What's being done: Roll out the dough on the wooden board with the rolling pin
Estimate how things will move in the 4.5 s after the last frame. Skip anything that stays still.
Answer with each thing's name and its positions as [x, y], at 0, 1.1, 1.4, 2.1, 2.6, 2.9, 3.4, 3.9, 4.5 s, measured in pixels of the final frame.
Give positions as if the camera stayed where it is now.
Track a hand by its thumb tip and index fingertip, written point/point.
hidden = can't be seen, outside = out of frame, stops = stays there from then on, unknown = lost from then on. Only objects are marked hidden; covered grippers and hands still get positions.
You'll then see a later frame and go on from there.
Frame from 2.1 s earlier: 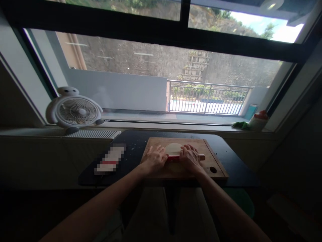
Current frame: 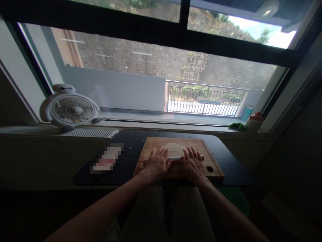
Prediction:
wooden rolling pin: [175, 159] [173, 156] [172, 149] [165, 149] [164, 151] [161, 152] [163, 151] [165, 151] [166, 152]
left hand: [172, 161]/[170, 150] [170, 154]/[168, 146] [167, 138]/[164, 136] [159, 153]/[159, 149] [157, 156]/[157, 150] stops
right hand: [183, 157]/[184, 150] [179, 152]/[180, 148] [176, 136]/[178, 138] [164, 139]/[164, 135] [164, 143]/[163, 139] [162, 141]/[161, 138] [165, 142]/[163, 139] [171, 146]/[170, 141] [179, 152]/[177, 145]

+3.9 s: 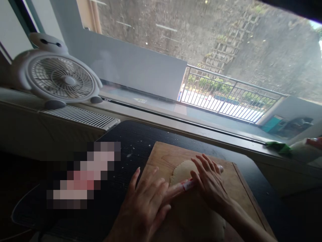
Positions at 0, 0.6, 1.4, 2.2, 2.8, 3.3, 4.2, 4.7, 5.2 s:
wooden rolling pin: [185, 186] [186, 186] [186, 169] [207, 181] [212, 181] [214, 182] [216, 172] [219, 177] [220, 183]
left hand: [167, 201]/[172, 187] [167, 196]/[173, 183] [177, 171]/[180, 163] [210, 157]/[206, 154] [214, 162]/[210, 158] [208, 169]/[208, 163] [215, 157]/[210, 151] [216, 161]/[213, 157] [213, 172]/[212, 167]
right hand: [194, 173]/[192, 160] [208, 191]/[204, 173] [196, 148]/[193, 142] [228, 202]/[221, 188] [230, 198]/[228, 183] [231, 198]/[228, 182] [237, 196]/[237, 178] [241, 207]/[243, 187] [244, 212]/[245, 194]

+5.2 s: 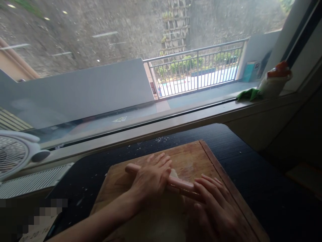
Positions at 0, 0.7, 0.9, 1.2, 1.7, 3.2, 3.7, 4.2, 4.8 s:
wooden rolling pin: [174, 183] [175, 185] [180, 173] [168, 205] [151, 219] outside outside outside [181, 241]
left hand: [168, 172]/[173, 163] [172, 175]/[174, 161] [182, 150]/[179, 143] [163, 210]/[164, 184] outside/[131, 234] outside outside outside outside
right hand: [201, 206]/[195, 185] [201, 206]/[197, 184] [203, 200]/[200, 178] [199, 217]/[192, 199] [168, 190]/[172, 183] [159, 185]/[161, 171] [136, 181]/[145, 170] [165, 180]/[167, 166] [180, 182]/[178, 166]

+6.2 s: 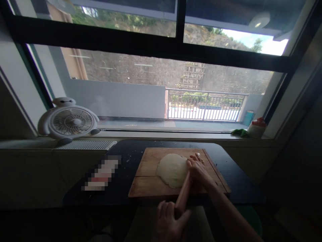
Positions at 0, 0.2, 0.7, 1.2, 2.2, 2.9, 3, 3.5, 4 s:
wooden rolling pin: [187, 184] [185, 183] [178, 182] [174, 168] [176, 168] [177, 164] [179, 169] [172, 164] [174, 172]
left hand: [181, 223]/[189, 211] [178, 221]/[185, 203] [172, 197]/[174, 183] [164, 176]/[165, 168] [165, 167]/[165, 167] [165, 163]/[164, 165] [166, 169]/[166, 169] [155, 156]/[152, 162] [167, 167]/[167, 162]
right hand: [189, 162]/[187, 162] [191, 163]/[189, 163] [185, 161]/[182, 160] [176, 150]/[176, 153] [178, 157]/[179, 156] [177, 152]/[178, 152] [179, 160]/[179, 158] [180, 153]/[179, 157] [179, 176]/[181, 165]

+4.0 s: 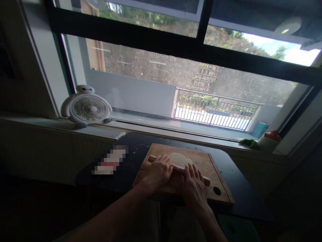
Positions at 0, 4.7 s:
left hand: [173, 165]/[173, 160] [182, 159]/[181, 155]
right hand: [184, 176]/[186, 165] [188, 180]/[189, 172]

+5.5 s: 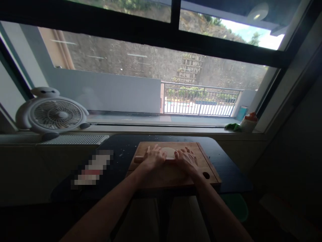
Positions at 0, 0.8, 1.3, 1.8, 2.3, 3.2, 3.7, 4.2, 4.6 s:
wooden rolling pin: [167, 160] [166, 158] [166, 163] [165, 160] [166, 154] stops
left hand: [166, 153]/[166, 154] [165, 150]/[163, 150] [165, 158]/[164, 157] [166, 158]/[163, 155] [164, 146]/[162, 148] [162, 141]/[161, 144] [159, 144]/[159, 145] [159, 144]/[159, 143] [157, 149]/[158, 146]
right hand: [177, 153]/[177, 156] [176, 146]/[176, 150] [177, 156]/[177, 155] [178, 154]/[177, 157] [176, 142]/[176, 144] [173, 139]/[174, 140] [172, 142]/[172, 142] [171, 142]/[170, 141] [171, 146]/[168, 143]

